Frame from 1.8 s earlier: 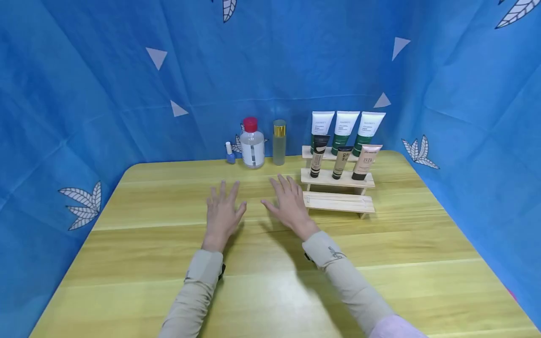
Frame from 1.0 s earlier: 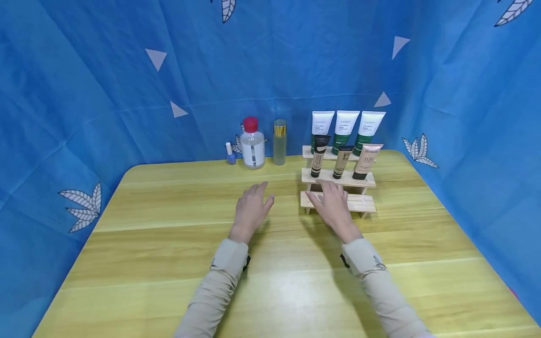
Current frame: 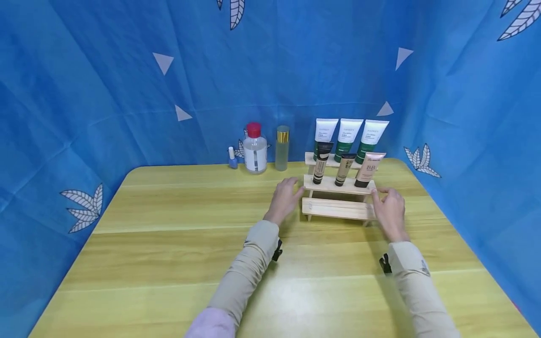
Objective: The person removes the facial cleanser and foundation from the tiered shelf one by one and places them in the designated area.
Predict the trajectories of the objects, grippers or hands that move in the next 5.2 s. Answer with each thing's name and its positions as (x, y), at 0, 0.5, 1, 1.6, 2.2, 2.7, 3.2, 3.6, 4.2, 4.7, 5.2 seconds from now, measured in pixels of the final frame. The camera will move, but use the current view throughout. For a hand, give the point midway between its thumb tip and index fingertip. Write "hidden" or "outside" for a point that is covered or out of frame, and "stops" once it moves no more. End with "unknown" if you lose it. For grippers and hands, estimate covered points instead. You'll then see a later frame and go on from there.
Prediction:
slim black and beige foundation tube: (321, 163) (321, 163) (321, 162) (320, 164) (305, 163) (273, 167) (245, 173) (224, 178) (203, 183) (187, 188) (181, 194)
left hand: (304, 182) (318, 173) (320, 168) (322, 170) (309, 169) (280, 174) (253, 181) (231, 185) (203, 188) (184, 194) (180, 198)

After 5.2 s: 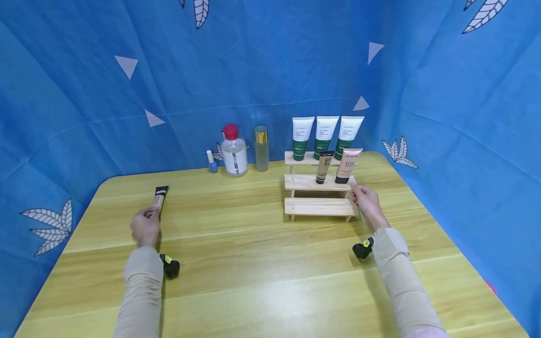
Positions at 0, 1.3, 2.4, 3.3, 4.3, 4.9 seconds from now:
left hand: (158, 207) (158, 211) (169, 197) (223, 184) (260, 177) (287, 175)

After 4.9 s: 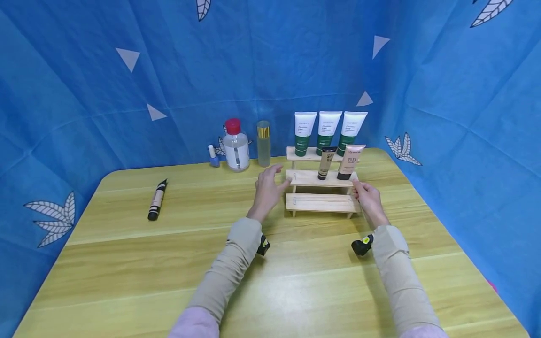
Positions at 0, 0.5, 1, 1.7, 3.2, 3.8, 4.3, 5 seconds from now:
small tan foundation tube with black cap: (325, 163) (325, 163) (325, 163) (325, 164) (303, 168) (289, 167) (281, 166) (257, 170)
left hand: (289, 171) (313, 169) (323, 168) (325, 167) (306, 169) (294, 173) (285, 172) (260, 175)

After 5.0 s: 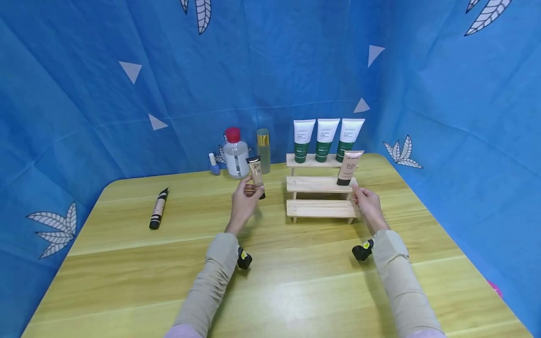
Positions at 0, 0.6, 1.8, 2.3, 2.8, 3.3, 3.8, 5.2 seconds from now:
small tan foundation tube with black cap: (257, 177) (224, 179) (184, 201) (186, 203) stops
left hand: (261, 181) (229, 184) (188, 204) (189, 205) (192, 208) (187, 206) (184, 205) (216, 186)

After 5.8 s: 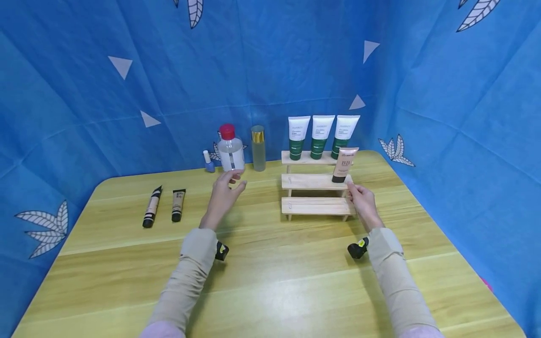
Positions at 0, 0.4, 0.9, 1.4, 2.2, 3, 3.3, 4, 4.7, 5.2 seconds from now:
pink BB cream tube: (343, 165) (343, 165) (343, 165) (343, 165) (343, 165) (344, 164) (343, 164) (336, 170) (337, 167) (318, 175)
left hand: (247, 177) (273, 174) (295, 174) (317, 179) (332, 173) (342, 171) (341, 172) (334, 177) (338, 179) (320, 185)

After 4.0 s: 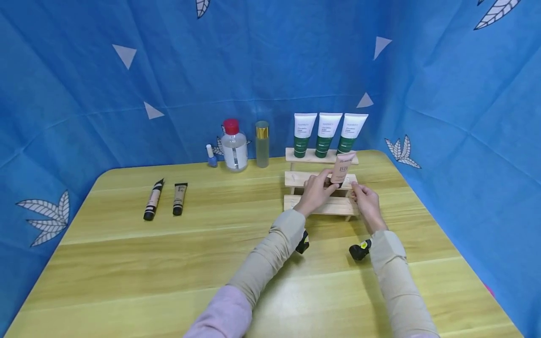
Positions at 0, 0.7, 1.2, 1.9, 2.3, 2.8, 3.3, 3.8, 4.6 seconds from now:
pink BB cream tube: (341, 170) (343, 167) (323, 174) (288, 177) (268, 175) (235, 178) (207, 188) (205, 194) (205, 194)
left hand: (339, 177) (343, 179) (325, 185) (291, 186) (271, 184) (239, 186) (211, 195) stops

